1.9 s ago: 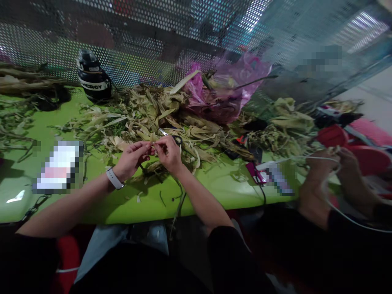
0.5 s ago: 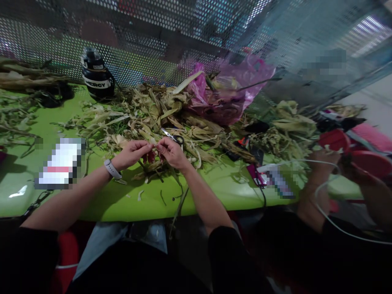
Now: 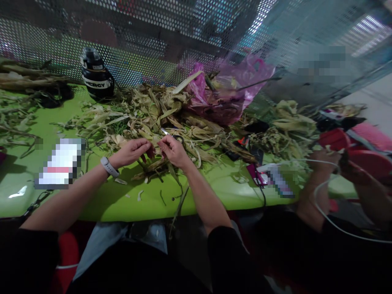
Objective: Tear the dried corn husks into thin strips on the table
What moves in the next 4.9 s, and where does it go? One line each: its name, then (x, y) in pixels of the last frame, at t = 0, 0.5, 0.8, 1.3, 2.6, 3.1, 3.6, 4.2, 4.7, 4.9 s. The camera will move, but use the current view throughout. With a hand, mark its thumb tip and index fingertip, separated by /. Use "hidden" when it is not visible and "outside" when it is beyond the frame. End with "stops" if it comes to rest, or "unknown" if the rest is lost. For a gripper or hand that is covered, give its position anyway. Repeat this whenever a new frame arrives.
left hand: (154, 146)/(152, 153) (150, 140)/(148, 148) (156, 149)/(154, 147) (153, 146)/(149, 145) (155, 147)/(154, 150) (152, 145)/(151, 146) (154, 144)/(153, 145) stops
right hand: (158, 144)/(161, 147) (155, 145)/(158, 149) (155, 145)/(158, 148) (157, 143)/(159, 145) (156, 145)/(159, 138) (155, 147)/(153, 145) (157, 145)/(155, 145) (155, 145)/(160, 144) (157, 143)/(158, 148) (157, 143)/(159, 148)

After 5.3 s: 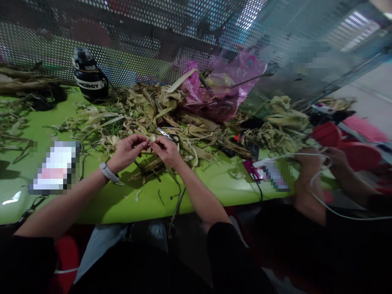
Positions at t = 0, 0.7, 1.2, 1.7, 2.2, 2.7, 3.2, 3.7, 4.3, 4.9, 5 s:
small pale corn husk strips: (151, 140) (145, 134) (140, 131) (137, 129) (141, 132) (141, 132) (140, 132) (141, 133) (150, 140) stops
black-handled scissors: (166, 135) (169, 139) (177, 131) (161, 144) (155, 146) (154, 146) (162, 139) (173, 140) (167, 141) stops
left hand: (149, 144)/(148, 142) (145, 139)/(143, 140) (141, 134)/(138, 136) (139, 132)/(136, 134) (142, 136)/(140, 136) (142, 135)/(139, 136) (141, 134)/(139, 136) (142, 135)/(140, 137) (151, 143)/(149, 142) stops
right hand: (153, 142)/(155, 147) (173, 145)/(174, 141) (177, 139)/(180, 134) (159, 152)/(162, 147) (154, 154)/(157, 151) (153, 153)/(160, 152) (161, 144)/(166, 144) (175, 144)/(179, 142) (152, 145)/(147, 140) (154, 145)/(151, 142) (154, 145)/(151, 143)

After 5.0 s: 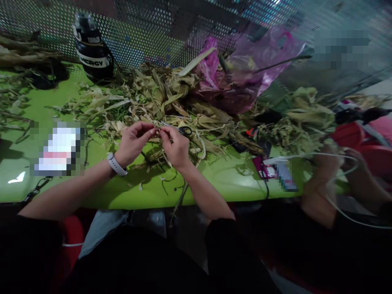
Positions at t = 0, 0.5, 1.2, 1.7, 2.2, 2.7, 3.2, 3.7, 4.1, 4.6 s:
small pale corn husk strips: (157, 130) (170, 125) (158, 122) (157, 127) (159, 128) (159, 129) (160, 129) (159, 134) (158, 138) (158, 141)
left hand: (158, 132)/(154, 130) (152, 158)/(148, 155) (150, 128)/(147, 120) (155, 136)/(151, 125) (149, 135)/(154, 126) (154, 136)/(154, 127) (155, 133)/(156, 122) (157, 142)/(157, 131) (156, 147)/(156, 138) (157, 148)/(157, 140)
right hand: (161, 133)/(157, 130) (171, 124)/(171, 127) (167, 128)/(167, 130) (163, 132)/(163, 134) (165, 132)/(164, 134) (166, 134)/(166, 135) (165, 135)/(164, 136) (163, 138)/(162, 140) (162, 144)/(162, 147) (163, 145)/(163, 148)

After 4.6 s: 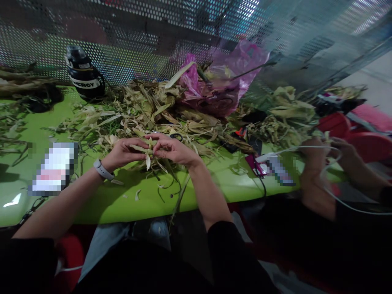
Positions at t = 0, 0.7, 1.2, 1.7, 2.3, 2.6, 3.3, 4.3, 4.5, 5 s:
left hand: (148, 158)/(149, 151) (148, 159)/(150, 152) (148, 161)/(152, 151) (148, 160)/(152, 151) (149, 161)/(151, 152) (151, 160)/(152, 152) (150, 152)/(150, 149) (149, 148)/(148, 152) (149, 150)/(145, 152) (144, 145)/(140, 137)
right hand: (154, 155)/(155, 157) (155, 153)/(156, 156) (155, 154)/(156, 157) (157, 153)/(158, 155) (156, 153)/(157, 155) (155, 152)/(157, 155) (154, 151)/(155, 149) (151, 149)/(146, 145) (151, 149)/(146, 145) (151, 146)/(149, 149)

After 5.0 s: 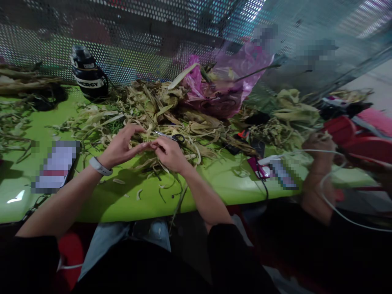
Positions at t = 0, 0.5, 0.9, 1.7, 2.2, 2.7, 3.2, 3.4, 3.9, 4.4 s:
small pale corn husk strips: (151, 145) (158, 141) (156, 143) (146, 146) (140, 148) (140, 149) (150, 149) (148, 151) (130, 137) (122, 135)
left hand: (146, 145)/(142, 136) (151, 156)/(152, 148) (90, 169)/(69, 150) (147, 149)/(149, 150) (141, 147)/(145, 150) (137, 144)/(140, 152) (152, 155)/(147, 163) (152, 154)/(146, 162) (129, 136)/(133, 141) (120, 135)/(124, 138)
right hand: (153, 146)/(151, 149) (157, 139)/(159, 143) (153, 143)/(154, 146) (145, 148)/(146, 149) (141, 152)/(140, 153) (143, 149)/(150, 160) (149, 143)/(153, 152) (146, 147)/(152, 153) (181, 124)/(173, 128) (159, 144)/(158, 143)

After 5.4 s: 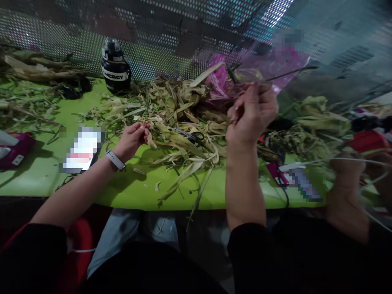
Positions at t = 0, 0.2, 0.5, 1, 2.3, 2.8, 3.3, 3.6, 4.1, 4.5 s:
small pale corn husk strips: (147, 127) (146, 125) (146, 125) (152, 136) (155, 138) (159, 138) (167, 140) (146, 136) (162, 147) (150, 129)
left hand: (148, 126)/(147, 130) (146, 125)/(146, 128) (147, 125)/(148, 129) (151, 132)/(152, 137) (154, 140)/(154, 142) (154, 141)/(153, 147) (161, 148)/(158, 155) (144, 125)/(142, 131) (156, 165)/(158, 171) (145, 126)/(142, 134)
right hand: (245, 95)/(213, 100) (174, 129)/(175, 133) (159, 138)/(158, 140) (155, 141)/(158, 144) (157, 137)/(160, 138) (165, 136)/(170, 137) (165, 139)/(169, 140) (148, 138)/(153, 142) (159, 140)/(166, 143) (151, 135)/(158, 140)

